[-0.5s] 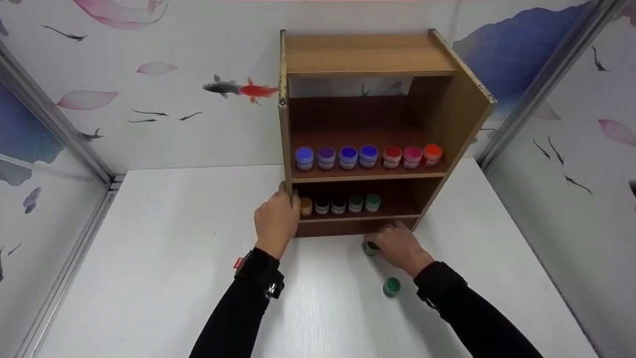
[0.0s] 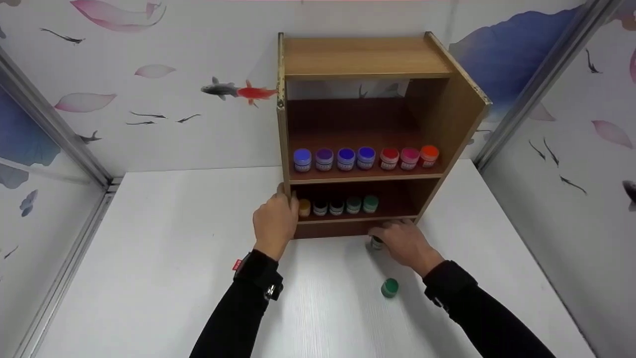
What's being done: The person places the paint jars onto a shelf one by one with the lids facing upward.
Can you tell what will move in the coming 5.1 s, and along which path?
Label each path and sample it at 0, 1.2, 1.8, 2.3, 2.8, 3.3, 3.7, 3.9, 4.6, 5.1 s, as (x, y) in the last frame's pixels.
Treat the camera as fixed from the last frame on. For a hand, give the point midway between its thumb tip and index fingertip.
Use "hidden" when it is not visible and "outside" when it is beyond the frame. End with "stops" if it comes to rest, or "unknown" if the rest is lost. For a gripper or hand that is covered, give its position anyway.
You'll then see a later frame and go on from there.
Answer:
dark green paint jar: (377, 242) (395, 207) (387, 204) stops
right hand: (380, 236) (400, 206) (392, 201) (390, 202) (390, 197) (398, 204) (394, 255) (395, 276) (391, 284) (396, 284)

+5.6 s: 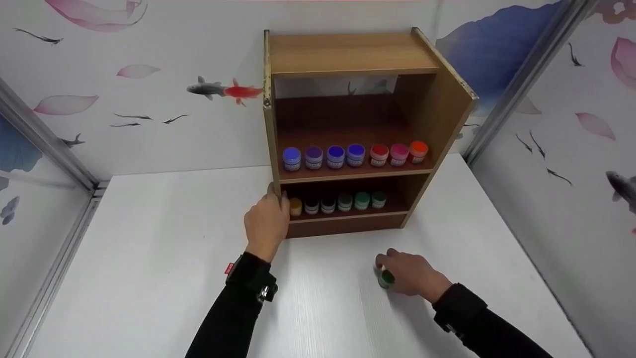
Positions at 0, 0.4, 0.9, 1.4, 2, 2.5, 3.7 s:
green paint jar: (385, 278) (383, 276) (385, 275) (387, 271) (391, 262) (399, 242) (396, 199)
right hand: (389, 278) (387, 281) (389, 276) (395, 268) (397, 261) (403, 242) (401, 198)

